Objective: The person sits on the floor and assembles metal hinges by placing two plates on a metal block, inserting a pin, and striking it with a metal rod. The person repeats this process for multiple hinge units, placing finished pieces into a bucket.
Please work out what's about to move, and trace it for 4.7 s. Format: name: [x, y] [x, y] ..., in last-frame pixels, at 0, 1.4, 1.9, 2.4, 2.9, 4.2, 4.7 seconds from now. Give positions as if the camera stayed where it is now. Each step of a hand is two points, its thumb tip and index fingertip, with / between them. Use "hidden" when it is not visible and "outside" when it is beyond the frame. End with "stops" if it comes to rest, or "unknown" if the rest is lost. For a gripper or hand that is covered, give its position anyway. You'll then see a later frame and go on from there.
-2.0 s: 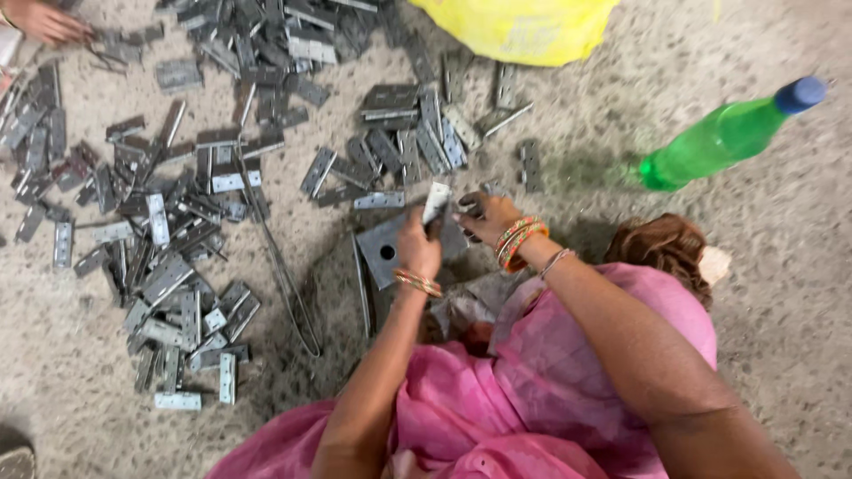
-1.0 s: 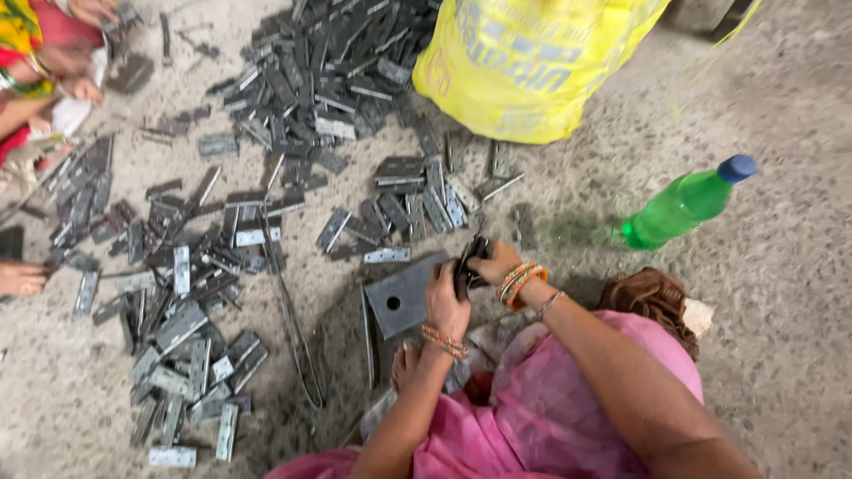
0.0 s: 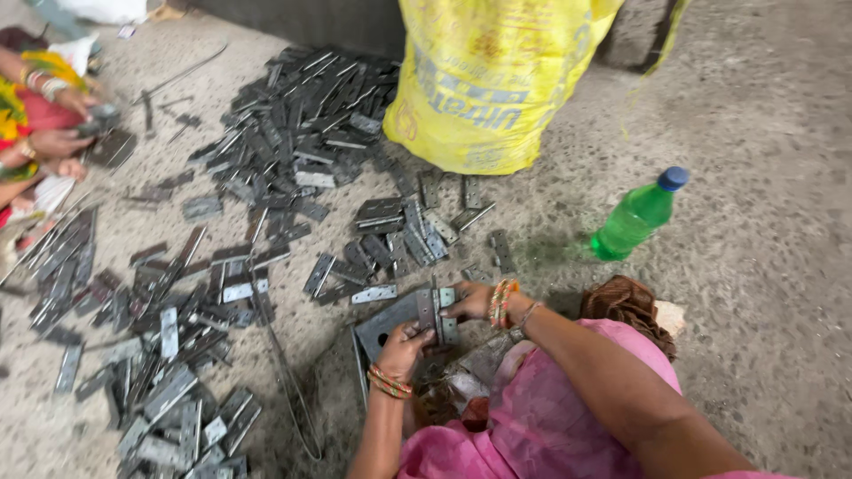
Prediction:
steel hinge: [437, 315] [438, 333] [431, 333] [431, 332] [431, 318] hidden hidden
steel hinge: [374, 293] hidden [341, 283] [368, 334] [429, 312] [420, 323] [427, 319]
left hand: [435, 327]/[439, 320] [397, 291]/[399, 285] [347, 281]/[337, 275] [377, 360]/[362, 359] [438, 348]/[418, 344] [424, 366]/[420, 353] [440, 362]/[427, 346]
right hand: [441, 316]/[447, 301] [452, 354]/[439, 326] [441, 344]/[431, 321] [445, 338]/[434, 317] [419, 321]/[437, 309] [449, 347]/[439, 320] [455, 332]/[443, 307]

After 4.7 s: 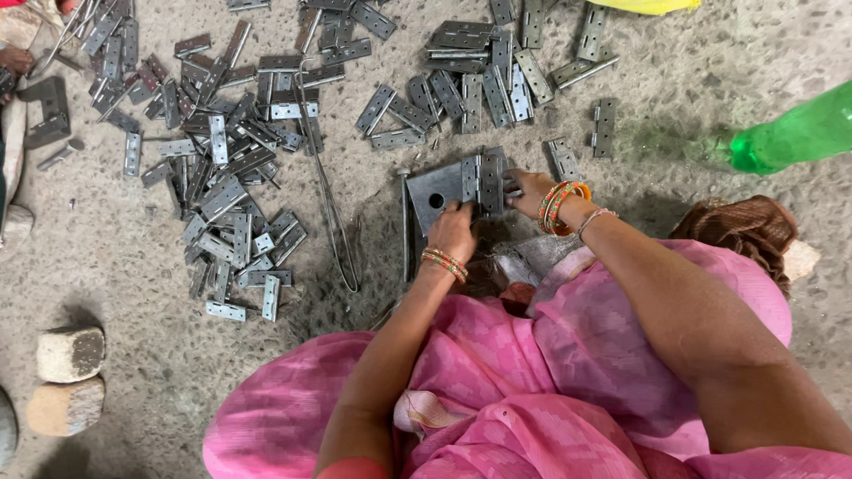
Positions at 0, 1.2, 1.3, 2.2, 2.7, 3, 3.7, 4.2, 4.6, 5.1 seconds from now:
steel hinge: [497, 96] [497, 96] [497, 96] [516, 93] [484, 169] [467, 191] [386, 152] [406, 148] [433, 178] [486, 179]
left hand: [480, 225]/[471, 207] [517, 198]/[514, 195] [518, 200]/[514, 197] [518, 191]/[516, 188] [517, 198]/[513, 151] [505, 187]/[506, 161] [423, 170]/[410, 156] [435, 171]/[427, 164] [458, 198]/[444, 188] [519, 216]/[504, 197]
right hand: [504, 200]/[499, 171] [583, 126]/[588, 107] [579, 110]/[590, 97] [579, 93]/[595, 81] [539, 153]/[541, 144] [541, 133]/[541, 138] [545, 168]/[541, 158] [540, 178]/[535, 165] [537, 185]/[531, 172] [519, 178]/[523, 171]

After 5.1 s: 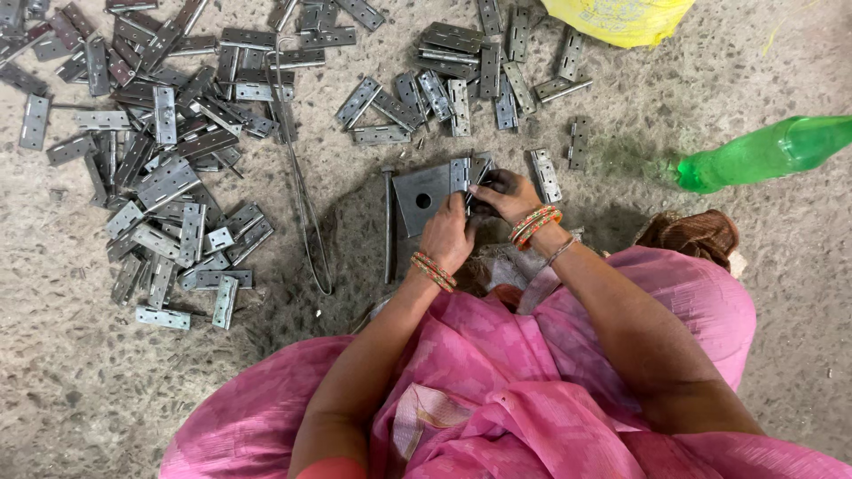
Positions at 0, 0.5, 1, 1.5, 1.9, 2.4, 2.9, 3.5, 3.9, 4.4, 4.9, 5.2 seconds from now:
steel hinge: [478, 182] [485, 180] [455, 176] [459, 184] [459, 182] [468, 184] [495, 190] [441, 192] [467, 185] [458, 187] [466, 188] [468, 188]
left hand: [473, 223]/[459, 204] [468, 207]/[466, 201] [437, 200]/[433, 179] [438, 203]/[440, 196] [441, 207]/[435, 185] [459, 201]/[457, 198] [495, 204]/[497, 199] [447, 199]/[434, 196] [461, 230]/[460, 204] [444, 229]/[444, 207] [454, 214]/[451, 197] [461, 200]/[457, 183]
right hand: [474, 187]/[476, 180] [490, 190]/[488, 175] [450, 181]/[455, 161] [457, 180]/[456, 171] [457, 186]/[459, 160] [470, 180]/[464, 166] [510, 184]/[498, 174] [498, 180]/[498, 165] [489, 188]/[489, 171] [470, 183]/[473, 163] [489, 182]/[492, 162] [507, 177]/[505, 159]

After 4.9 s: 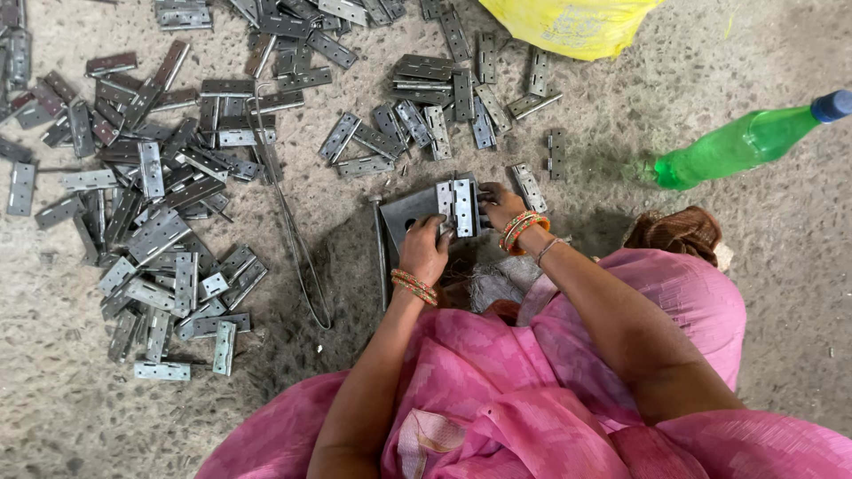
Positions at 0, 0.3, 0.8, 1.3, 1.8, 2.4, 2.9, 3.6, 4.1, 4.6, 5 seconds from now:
steel hinge: [493, 109] [493, 109] [493, 109] [505, 120] [516, 129] [482, 201] [465, 228] [393, 201] [436, 206] hidden hidden
left hand: [447, 234]/[442, 217] [452, 219]/[446, 203] [464, 226]/[458, 209] [458, 233]/[454, 220] [450, 220]/[446, 206] [474, 201]/[467, 187] [461, 215]/[462, 207] [403, 196]/[391, 195] [421, 210]/[407, 197] [464, 137]/[439, 119] [452, 160]/[428, 116]
right hand: [477, 198]/[478, 179] [494, 192]/[491, 175] [520, 129]/[526, 112] [497, 128]/[516, 94] [512, 123]/[524, 126] [470, 180]/[483, 168] [452, 208]/[448, 196] [450, 184]/[448, 169] [445, 193]/[447, 179] [436, 200]/[455, 180] [412, 205]/[459, 184]

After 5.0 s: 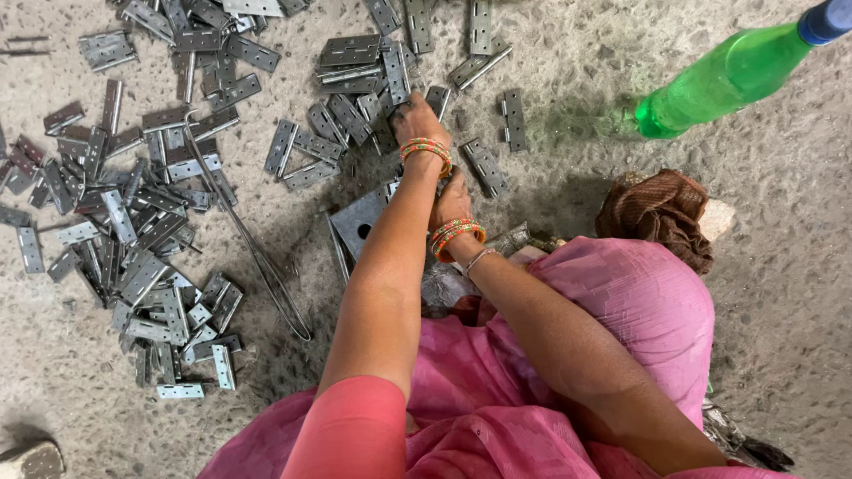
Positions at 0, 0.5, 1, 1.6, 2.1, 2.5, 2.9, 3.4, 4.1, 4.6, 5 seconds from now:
steel hinge: [435, 102] [433, 107] [263, 165] [343, 205] [344, 205] [399, 198] [397, 203] [408, 198] [399, 197] [387, 205] [355, 215]
left hand: [441, 125]/[406, 83] [448, 113]/[435, 111] [300, 173]/[268, 167] [356, 209]/[337, 204] [358, 214]/[346, 214] [412, 211]/[401, 211] [413, 205]/[413, 200] [414, 224]/[409, 213] [414, 221]/[407, 203] [406, 209]/[406, 206] [381, 212]/[372, 216]
right hand: [406, 183]/[453, 150] [425, 189]/[447, 157] [424, 190]/[444, 158] [430, 180]/[441, 150] [419, 172]/[430, 147] [402, 182]/[411, 162] [408, 182]/[407, 165] [422, 183]/[428, 172] [420, 192]/[400, 170] [411, 176]/[396, 149] [448, 148]/[460, 136]

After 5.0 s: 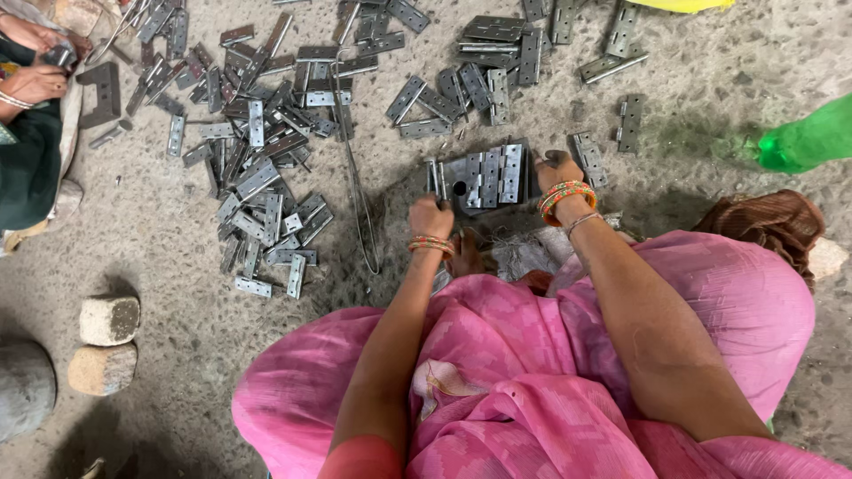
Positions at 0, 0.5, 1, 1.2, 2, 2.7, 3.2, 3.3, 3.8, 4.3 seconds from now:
steel hinge: [437, 181] [493, 172] hidden hidden hidden hidden hidden hidden hidden hidden
stack of steel hinges: hidden [517, 176] [527, 176] [529, 160] [524, 133] [508, 166] [525, 171] [529, 168] [529, 154] [546, 147]
left hand: [450, 195]/[440, 197] [499, 192]/[485, 189] [527, 180]/[513, 173] [532, 167]/[517, 163] [527, 153]/[507, 132] [508, 170]/[495, 139] [522, 177]/[514, 142] [523, 177]/[515, 140] [440, 224]/[429, 211] [462, 220]/[444, 212]
right hand: [532, 153]/[546, 145] [530, 145]/[539, 157] [506, 166]/[532, 164] [507, 160]/[540, 157] [510, 138]/[533, 111] [488, 177]/[500, 144] [508, 184]/[513, 156] [512, 182]/[518, 156] [508, 165]/[515, 137] [520, 158]/[525, 135]

